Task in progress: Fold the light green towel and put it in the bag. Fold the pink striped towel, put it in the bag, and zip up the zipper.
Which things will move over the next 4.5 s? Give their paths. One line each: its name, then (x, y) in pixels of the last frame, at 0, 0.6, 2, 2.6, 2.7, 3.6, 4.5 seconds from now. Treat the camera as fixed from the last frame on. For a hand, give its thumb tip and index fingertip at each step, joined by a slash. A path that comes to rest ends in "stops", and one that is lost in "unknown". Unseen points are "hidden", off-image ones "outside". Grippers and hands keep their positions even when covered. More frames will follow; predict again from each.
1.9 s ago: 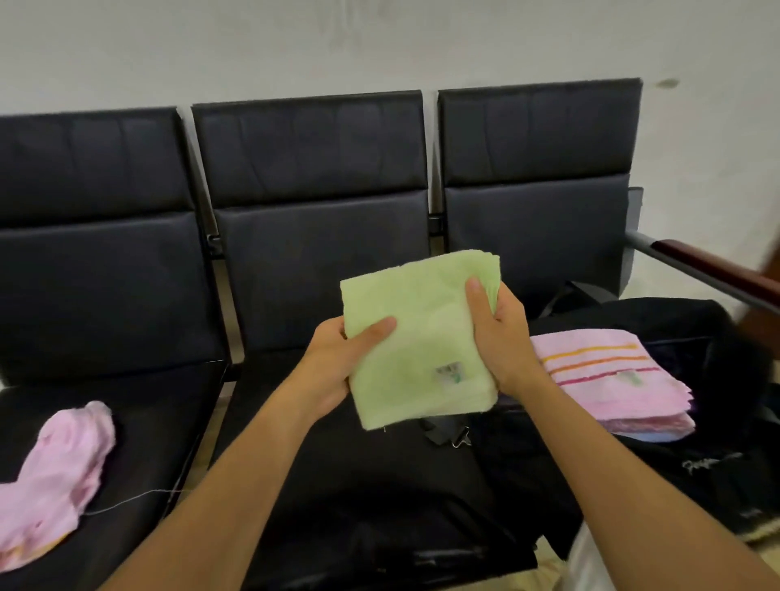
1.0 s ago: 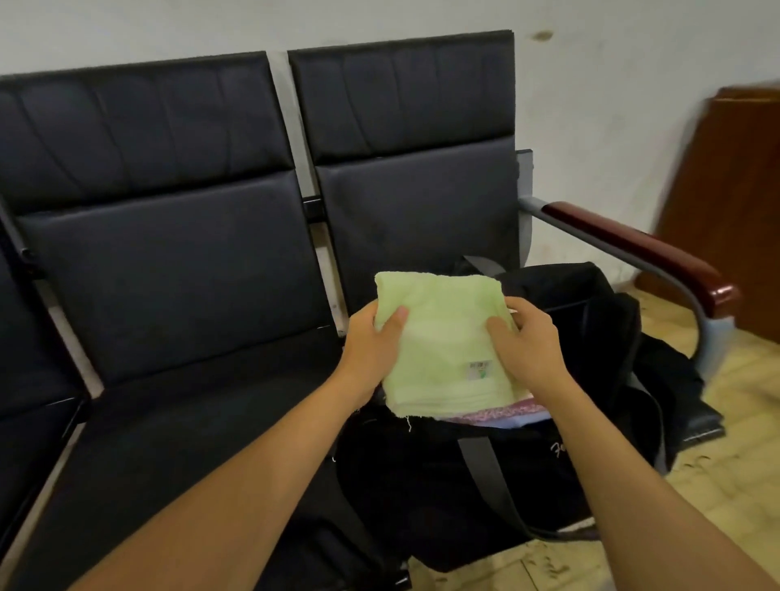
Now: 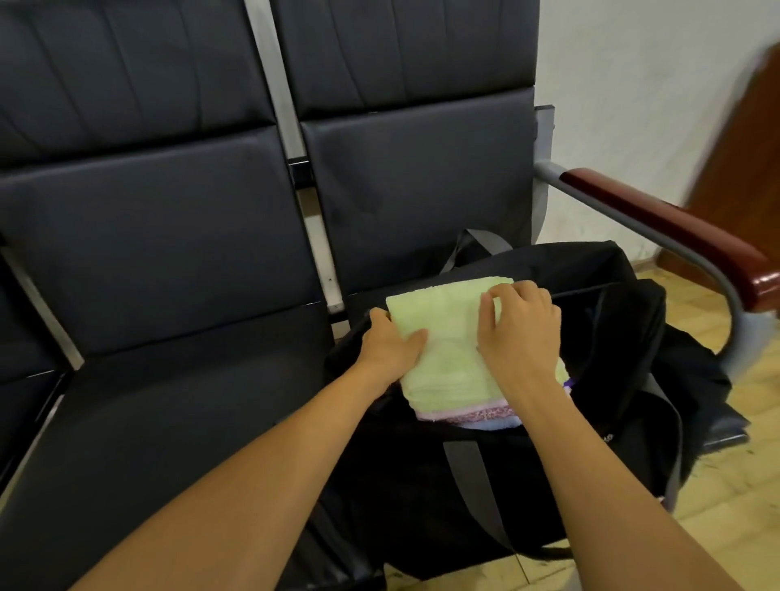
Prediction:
light green towel: (463, 344) (419, 385) stops
left hand: (424, 328)/(398, 320) (205, 315)/(216, 334) outside outside outside outside outside
right hand: (493, 296)/(494, 300) (237, 310)/(236, 329) outside outside outside outside outside

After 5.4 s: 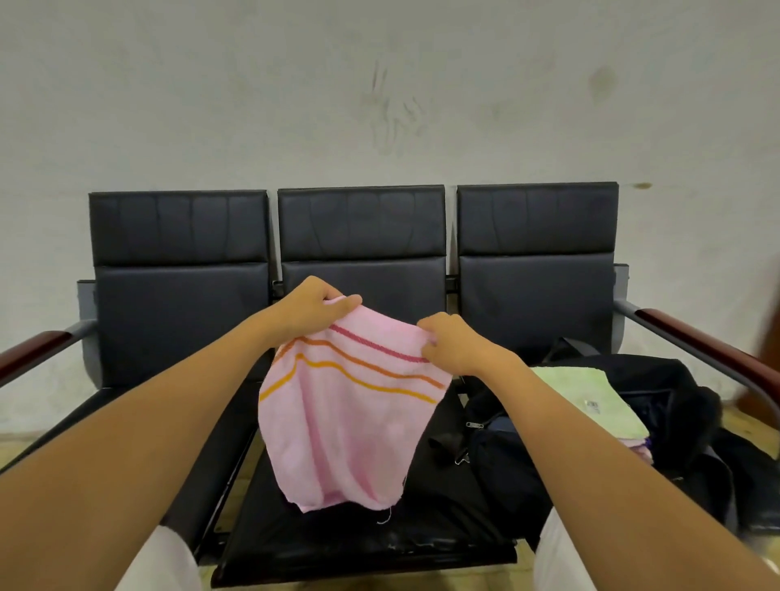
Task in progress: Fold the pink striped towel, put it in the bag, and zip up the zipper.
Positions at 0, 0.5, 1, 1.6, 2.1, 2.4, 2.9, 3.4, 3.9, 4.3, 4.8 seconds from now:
pink striped towel: (349, 412) (352, 417) (348, 390) (356, 377) (354, 444) (367, 447) (342, 308) (342, 267) (333, 393) (338, 442) (336, 457)
left hand: (359, 293)/(346, 323) (310, 345)/(308, 353) (309, 287)/(314, 298) (230, 265)/(254, 272) (273, 318)/(248, 322) (264, 336)/(257, 332) (262, 194)/(264, 199) (275, 228)/(275, 231) (279, 391)/(273, 384) (274, 473)/(282, 464) (290, 495)/(279, 506)
right hand: (424, 345)/(420, 351) (401, 337)/(424, 349) (412, 327)/(448, 318) (459, 258)/(451, 267) (423, 295)/(443, 302) (403, 339)/(424, 327) (428, 192)/(418, 199) (416, 218)/(415, 229) (398, 370)/(411, 368) (400, 463)/(413, 455) (402, 494)/(431, 485)

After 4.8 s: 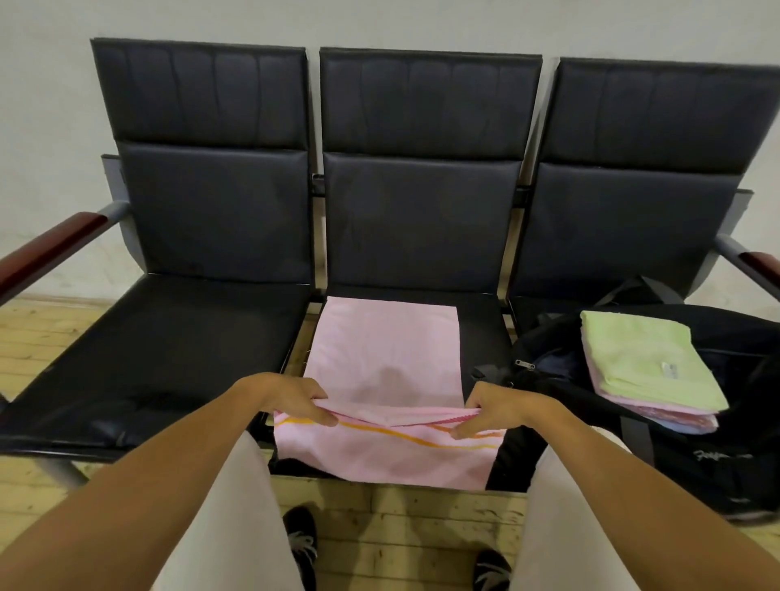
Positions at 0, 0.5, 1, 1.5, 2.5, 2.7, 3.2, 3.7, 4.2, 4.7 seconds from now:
pink striped towel: (388, 396) (387, 400) (386, 397) (386, 396) (387, 380) (386, 377) (384, 374) (387, 369) stops
left hand: (340, 424)/(327, 427) (331, 441)/(313, 444) (318, 411)/(313, 419) (306, 378)/(310, 386) (317, 319)/(318, 321) (318, 315)/(317, 314) (318, 303)/(319, 305) (328, 293)/(326, 294) (335, 301)/(332, 297) (330, 294)/(331, 295)
right hand: (450, 436)/(481, 432) (443, 445)/(458, 450) (446, 425)/(469, 433) (464, 385)/(467, 400) (472, 330)/(471, 330) (463, 325)/(464, 323) (460, 312)/(462, 316) (457, 303)/(458, 306) (447, 311)/(449, 309) (447, 298)/(450, 299)

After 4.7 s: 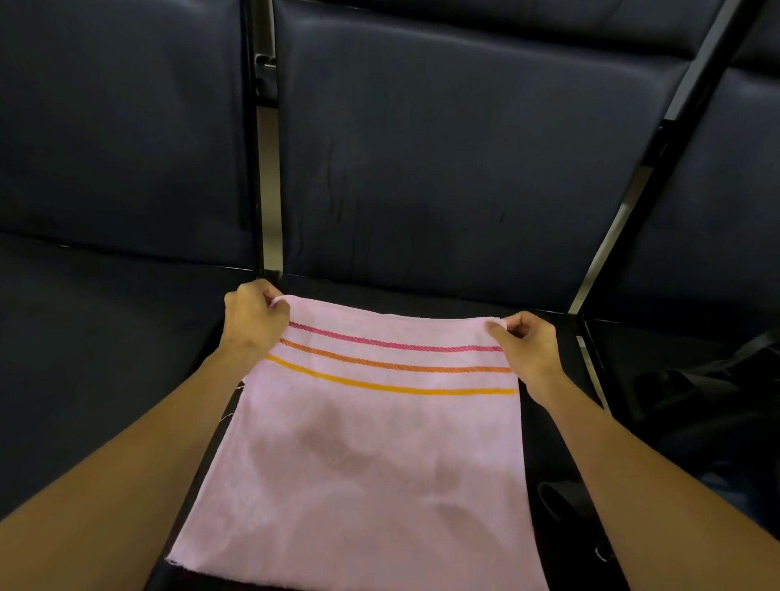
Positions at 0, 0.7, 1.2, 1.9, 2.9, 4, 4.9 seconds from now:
pink striped towel: (372, 448) (375, 449) (378, 476) (394, 570) outside outside outside
left hand: (279, 298)/(282, 299) (280, 312)/(282, 309) (228, 358)/(237, 356) (93, 371)/(50, 399) (40, 506)/(79, 467) (315, 479)/(333, 460) (416, 469)/(456, 483)
right hand: (491, 320)/(498, 324) (499, 319)/(508, 325) (517, 369)/(511, 361) (698, 423)/(703, 393) outside/(765, 517) (609, 482)/(554, 475) (424, 476)/(401, 459)

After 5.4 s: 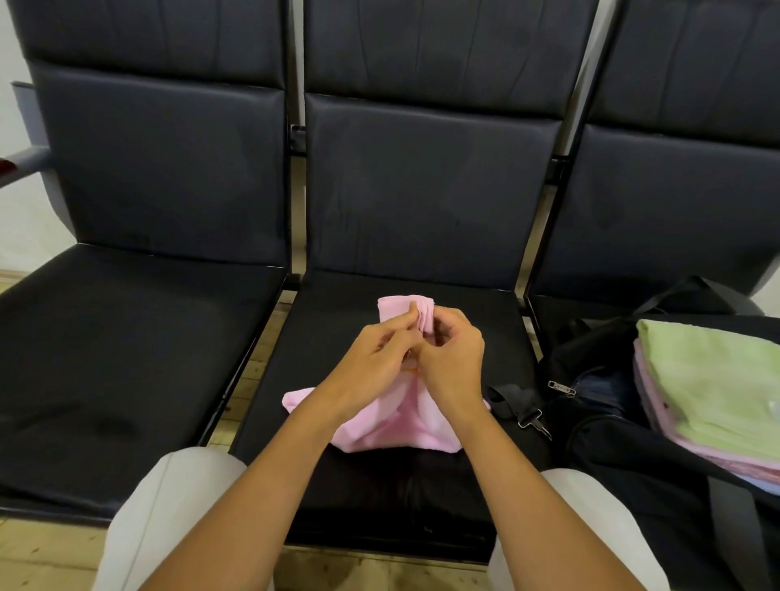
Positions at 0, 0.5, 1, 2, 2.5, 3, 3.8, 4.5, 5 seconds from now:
pink striped towel: (392, 408) (398, 385) (414, 369) (382, 373) (369, 370) (372, 365) (418, 384) (414, 366) (414, 385)
left hand: (417, 326)/(442, 317) (391, 343)/(378, 279) (374, 325)/(370, 320) (358, 259)/(353, 273) (342, 273)/(347, 280) (341, 274)/(349, 278) (390, 319)/(389, 323) (383, 330)/(383, 317) (381, 346)/(381, 323)
right hand: (411, 332)/(411, 315) (432, 319)/(412, 315) (472, 307)/(452, 306) (453, 310)/(439, 324) (436, 338)/(413, 335) (435, 319)/(410, 333) (467, 303)/(449, 313) (451, 333)/(447, 321) (454, 343)/(444, 323)

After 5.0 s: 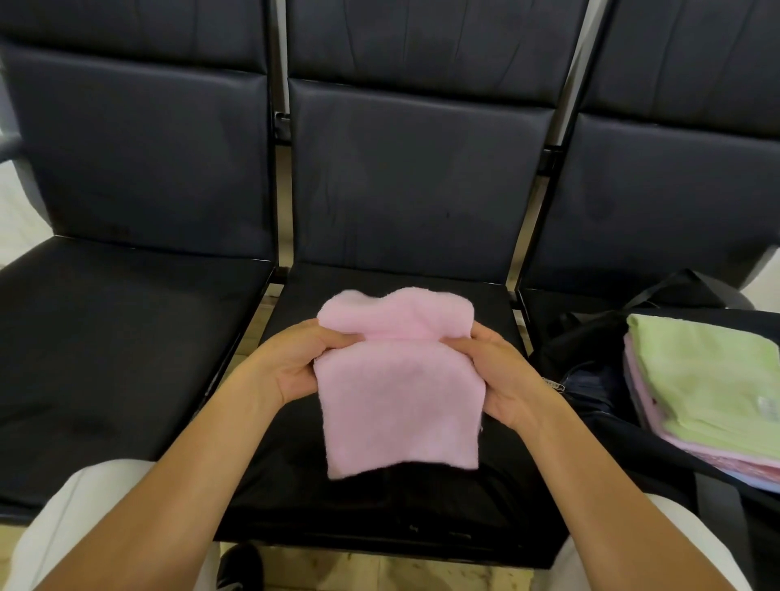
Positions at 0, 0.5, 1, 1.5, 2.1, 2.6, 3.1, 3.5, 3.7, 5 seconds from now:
pink striped towel: (399, 383) (408, 373) (404, 357) (397, 347) (394, 353) (399, 345) (394, 344) (385, 358) (399, 348) (432, 350)
left hand: (365, 344)/(366, 320) (358, 323)/(370, 302) (351, 308)/(364, 292) (352, 312)/(365, 314) (340, 310)/(351, 291) (343, 301)/(354, 280) (331, 291)/(340, 272) (339, 271)/(362, 295) (332, 276)/(367, 306) (388, 343)/(401, 338)
right hand: (440, 340)/(430, 319) (450, 315)/(437, 315) (457, 318)/(447, 291) (456, 325)/(440, 337) (451, 331)/(442, 310) (457, 321)/(449, 303) (457, 319)/(451, 304) (462, 315)/(444, 301) (475, 302)/(444, 303) (469, 311)/(454, 323)

